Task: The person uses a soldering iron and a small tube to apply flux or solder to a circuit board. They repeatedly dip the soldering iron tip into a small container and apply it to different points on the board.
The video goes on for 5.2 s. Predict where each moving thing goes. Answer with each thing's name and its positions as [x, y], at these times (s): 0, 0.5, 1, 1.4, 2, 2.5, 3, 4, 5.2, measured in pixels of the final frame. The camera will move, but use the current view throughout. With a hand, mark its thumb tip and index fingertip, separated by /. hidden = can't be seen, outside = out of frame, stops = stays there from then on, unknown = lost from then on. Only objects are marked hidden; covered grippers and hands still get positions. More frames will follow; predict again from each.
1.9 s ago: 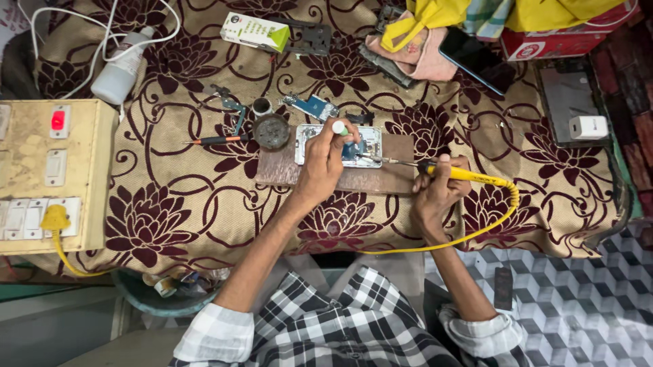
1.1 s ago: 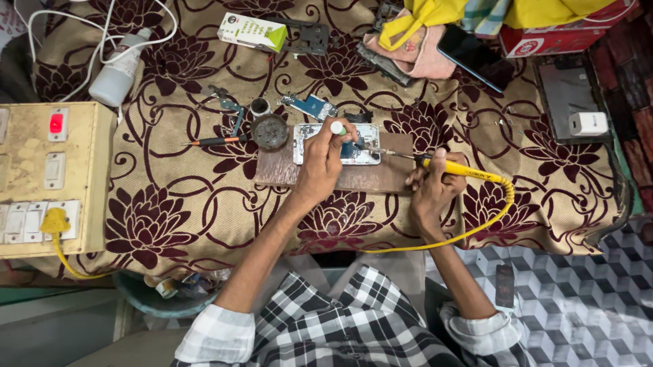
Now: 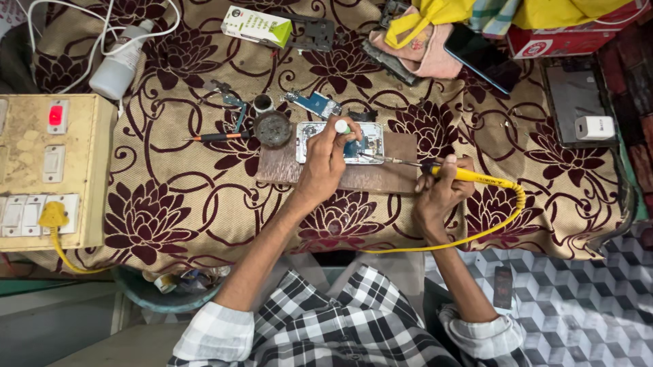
green screwdriver with white cap: [346, 129] [346, 130] [345, 131] [347, 131] [345, 131] [345, 131] [274, 130] [292, 144] [294, 145]
left hand: [344, 134]/[355, 128] [343, 134]/[356, 130] [343, 132]/[355, 131] [343, 135]/[355, 128] [342, 134]/[354, 129] [341, 136]/[356, 129] [280, 133]/[290, 128] [294, 141]/[305, 139] [296, 148]/[308, 139]
right hand: [452, 158]/[440, 171] [451, 158]/[442, 172] [449, 157]/[438, 173] [448, 155]/[439, 168] [449, 163]/[439, 174] [447, 158]/[438, 167] [438, 161]/[446, 153] [452, 160]/[443, 169] [457, 157]/[448, 167]

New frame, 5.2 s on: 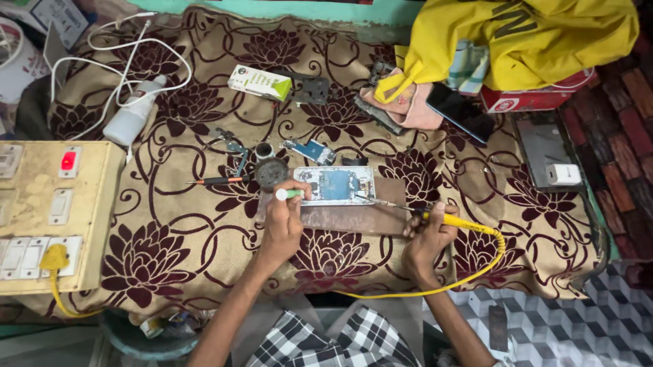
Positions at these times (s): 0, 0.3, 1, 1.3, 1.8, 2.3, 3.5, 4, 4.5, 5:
green screwdriver with white cap: [292, 194] [294, 194] [296, 194] [296, 194] [297, 195] [287, 193] [306, 176] [328, 173] [332, 178] [333, 177]
left hand: [294, 196]/[304, 188] [295, 195]/[306, 190] [295, 195]/[311, 189] [296, 194]/[310, 189] [295, 193]/[312, 189] [290, 193]/[294, 170] [312, 179]/[322, 171] [329, 178]/[340, 171] [328, 186]/[342, 177] [333, 182]/[343, 179]

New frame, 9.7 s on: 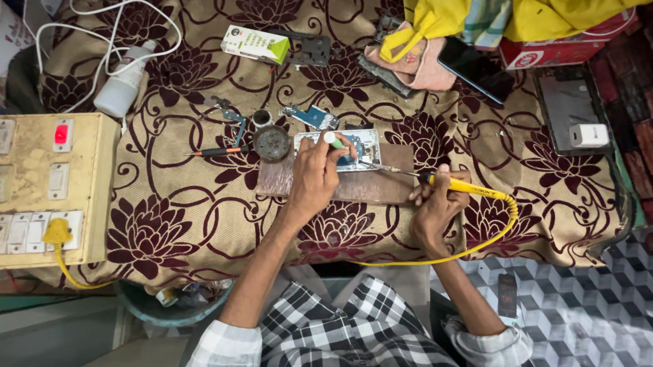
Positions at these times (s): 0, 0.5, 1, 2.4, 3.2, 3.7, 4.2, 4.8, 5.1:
green screwdriver with white cap: [337, 144] [326, 139] [300, 148] [301, 160] [306, 148] [317, 157] [300, 155] stops
left hand: [334, 149]/[344, 144] [329, 142]/[341, 144] [304, 147]/[309, 148] [298, 166]/[315, 160] [310, 152]/[320, 148] [308, 174]/[323, 145] [302, 158]/[309, 130] [304, 159]/[317, 145] [303, 161]/[314, 151]

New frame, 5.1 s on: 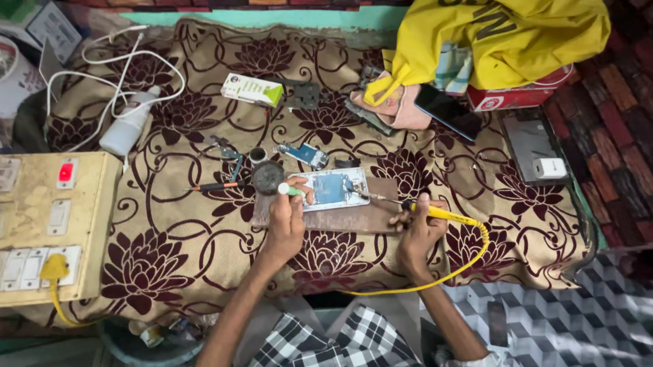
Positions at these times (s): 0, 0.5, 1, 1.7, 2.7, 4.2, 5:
left hand: [296, 193]/[306, 184] [298, 191]/[306, 183] [297, 191]/[305, 171] [298, 197]/[307, 185] [298, 193]/[303, 171] stops

